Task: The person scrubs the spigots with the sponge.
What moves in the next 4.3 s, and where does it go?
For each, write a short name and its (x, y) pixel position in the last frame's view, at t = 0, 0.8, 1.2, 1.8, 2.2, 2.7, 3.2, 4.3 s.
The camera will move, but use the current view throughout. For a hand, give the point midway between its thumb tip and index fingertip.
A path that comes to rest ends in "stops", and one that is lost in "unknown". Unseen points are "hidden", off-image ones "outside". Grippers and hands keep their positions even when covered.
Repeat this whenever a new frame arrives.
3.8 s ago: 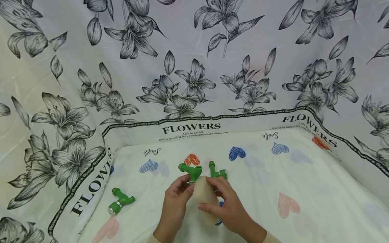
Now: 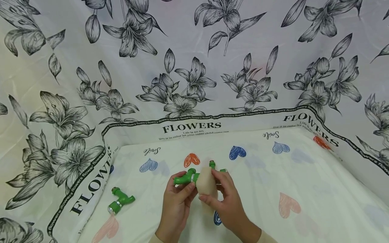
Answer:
beige sponge: (207, 186) (212, 183) (207, 188) (229, 191) (233, 191) (234, 190) (247, 185) (257, 189)
green plastic spigot: (188, 178) (190, 180) (181, 177) (133, 169) (136, 177) (139, 179) hidden (136, 180)
green plastic spigot: (214, 167) (214, 167) (214, 167) (214, 167) (214, 167) (214, 167) (214, 167) (231, 171)
left hand: (186, 178) (188, 181) (175, 172) (131, 169) (132, 177) (134, 178) (160, 158) (224, 175)
right hand: (201, 182) (205, 179) (200, 186) (223, 184) (226, 185) (228, 183) (241, 179) (251, 181)

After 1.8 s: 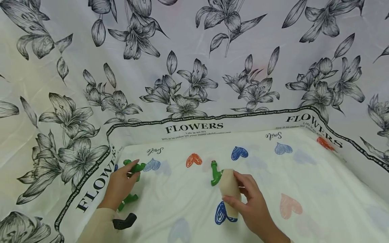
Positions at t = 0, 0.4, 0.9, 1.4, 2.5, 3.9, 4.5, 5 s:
beige sponge: (230, 190) (234, 190) (234, 190) (247, 185) (257, 188) (222, 186) (224, 183) (220, 189)
green plastic spigot: (136, 167) (139, 176) (142, 178) hidden (139, 179) stops
green plastic spigot: (216, 174) (216, 174) (216, 174) (216, 174) (230, 170) (208, 174) (197, 185) (193, 185)
left hand: (134, 168) (136, 176) (137, 177) (163, 157) (226, 175) (207, 168) (203, 173) (201, 173)
right hand: (223, 183) (227, 184) (228, 183) (242, 178) (251, 181) (216, 180) (217, 177) (213, 181)

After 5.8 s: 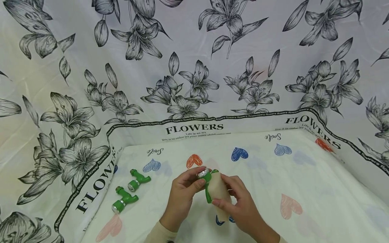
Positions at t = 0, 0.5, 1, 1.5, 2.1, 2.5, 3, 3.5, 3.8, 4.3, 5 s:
beige sponge: (219, 193) (226, 184) (224, 187) (219, 192) (222, 187) (227, 182) (220, 192) (223, 189) (225, 189) (228, 182) (229, 182)
right hand: (212, 186) (219, 178) (217, 180) (211, 187) (213, 181) (220, 176) (212, 186) (216, 184) (218, 182) (223, 176) (223, 176)

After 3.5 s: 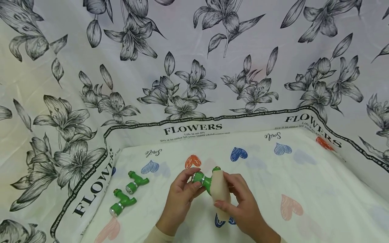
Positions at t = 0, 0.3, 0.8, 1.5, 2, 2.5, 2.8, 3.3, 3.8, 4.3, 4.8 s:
beige sponge: (220, 192) (222, 191) (226, 184) (227, 184) (222, 188) (221, 191) (222, 190) (227, 183) (229, 181) (222, 186) (217, 189)
left hand: (197, 177) (197, 180) (197, 181) (196, 180) (195, 178) (195, 179) (196, 180) (198, 183) (199, 182) (196, 180) (205, 185)
right hand: (213, 187) (215, 184) (221, 178) (220, 178) (217, 181) (215, 184) (215, 183) (221, 178) (223, 175) (216, 180) (211, 183)

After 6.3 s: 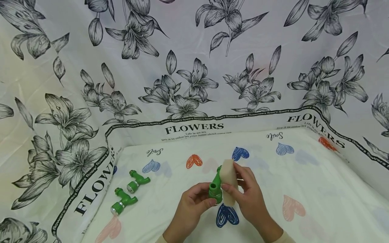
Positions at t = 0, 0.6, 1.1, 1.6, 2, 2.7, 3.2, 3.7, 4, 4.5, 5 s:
beige sponge: (229, 180) (217, 191) (221, 187) (228, 180) (226, 182) (214, 198) (220, 195) (223, 193) (222, 193) (218, 195) (216, 195)
green plastic spigot: (215, 186) (207, 176) (208, 184) (213, 187) (211, 183) (203, 176) (209, 180) (209, 183) (209, 181) (206, 173) (205, 175)
left hand: (213, 195) (207, 190) (210, 193) (212, 195) (212, 190) (201, 183) (206, 187) (208, 189) (207, 187) (202, 182) (204, 185)
right hand: (223, 173) (210, 186) (213, 182) (222, 175) (221, 176) (207, 194) (212, 188) (215, 185) (214, 186) (210, 189) (208, 189)

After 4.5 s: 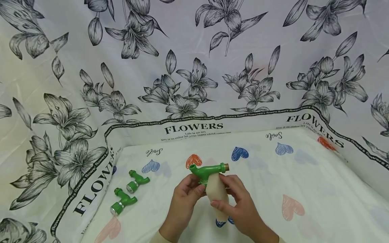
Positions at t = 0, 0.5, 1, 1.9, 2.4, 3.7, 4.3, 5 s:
green plastic spigot: (205, 173) (205, 174) (207, 179) (204, 175) (207, 182) (204, 180) (200, 174) (203, 180)
right hand: (209, 189) (208, 188) (214, 182) (204, 195) (212, 182) (212, 182) (207, 190) (211, 184)

